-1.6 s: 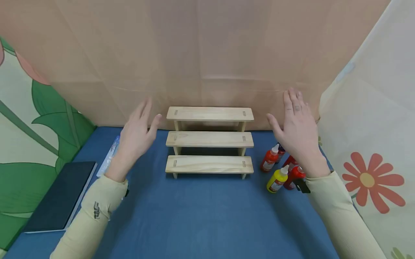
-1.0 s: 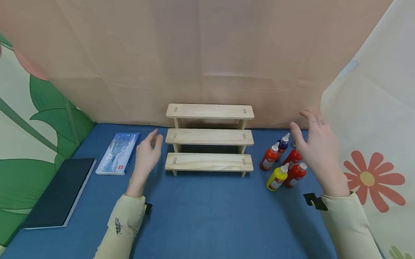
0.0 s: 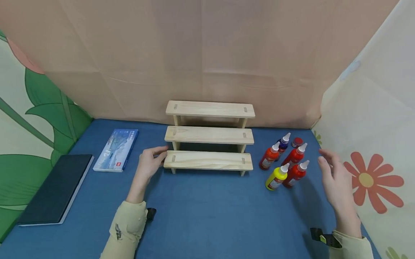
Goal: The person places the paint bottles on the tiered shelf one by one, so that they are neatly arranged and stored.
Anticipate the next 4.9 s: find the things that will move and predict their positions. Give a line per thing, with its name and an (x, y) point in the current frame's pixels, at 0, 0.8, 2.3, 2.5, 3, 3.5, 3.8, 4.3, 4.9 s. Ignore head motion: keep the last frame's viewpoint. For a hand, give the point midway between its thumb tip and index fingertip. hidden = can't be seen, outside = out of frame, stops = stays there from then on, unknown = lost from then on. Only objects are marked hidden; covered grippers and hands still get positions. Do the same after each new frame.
red paint bottle: (295, 175) (295, 175) (295, 173) (296, 173) (298, 171) (300, 169) (302, 167) (303, 159) (298, 151)
right hand: (317, 153) (299, 166) (293, 170) (294, 169) (297, 167) (300, 164) (304, 161) (305, 153) (301, 144)

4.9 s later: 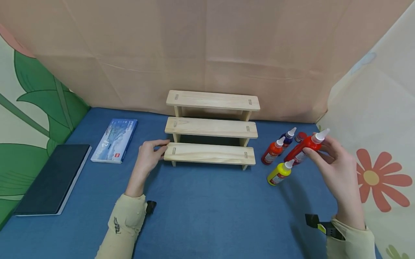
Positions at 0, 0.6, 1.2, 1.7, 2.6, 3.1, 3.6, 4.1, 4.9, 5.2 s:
red paint bottle: (305, 149) (301, 142) (290, 136) (281, 131) (268, 127) (263, 123) (256, 118) (252, 116) (249, 116) (248, 117)
right hand: (308, 141) (304, 133) (292, 127) (282, 122) (268, 119) (263, 115) (255, 111) (252, 109) (248, 109) (247, 110)

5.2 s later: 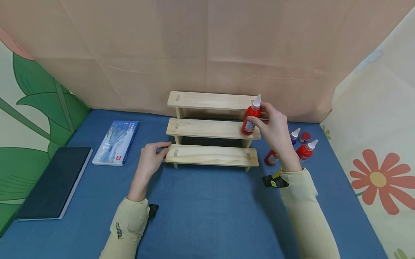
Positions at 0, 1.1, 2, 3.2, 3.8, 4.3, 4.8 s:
right hand: (249, 111) (259, 113) (287, 130) (290, 163) (283, 173) stops

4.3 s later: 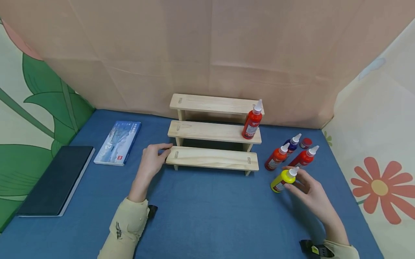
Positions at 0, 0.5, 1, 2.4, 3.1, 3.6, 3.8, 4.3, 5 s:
yellow paint bottle: (283, 180) (283, 180) (283, 179) (276, 168) (269, 162) (265, 160) (263, 160) (259, 156) (252, 150)
right hand: (281, 176) (281, 176) (280, 175) (275, 163) (268, 156) (265, 155) (264, 154) (259, 149) (252, 144)

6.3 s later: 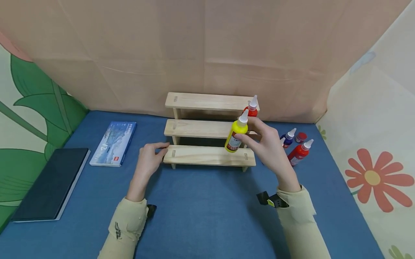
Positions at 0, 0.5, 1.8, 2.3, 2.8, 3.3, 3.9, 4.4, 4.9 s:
yellow paint bottle: (236, 134) (231, 130) (222, 121) (219, 118) (217, 117) (214, 118) stops
right hand: (235, 129) (229, 125) (218, 116) (216, 113) (213, 112) (210, 113) (211, 112) (216, 111) (235, 115)

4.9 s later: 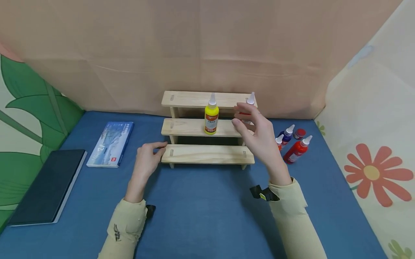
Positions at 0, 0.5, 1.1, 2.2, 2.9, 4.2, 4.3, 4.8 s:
right hand: (233, 113) (260, 119) (285, 120) (309, 125) (299, 138) (294, 143) stops

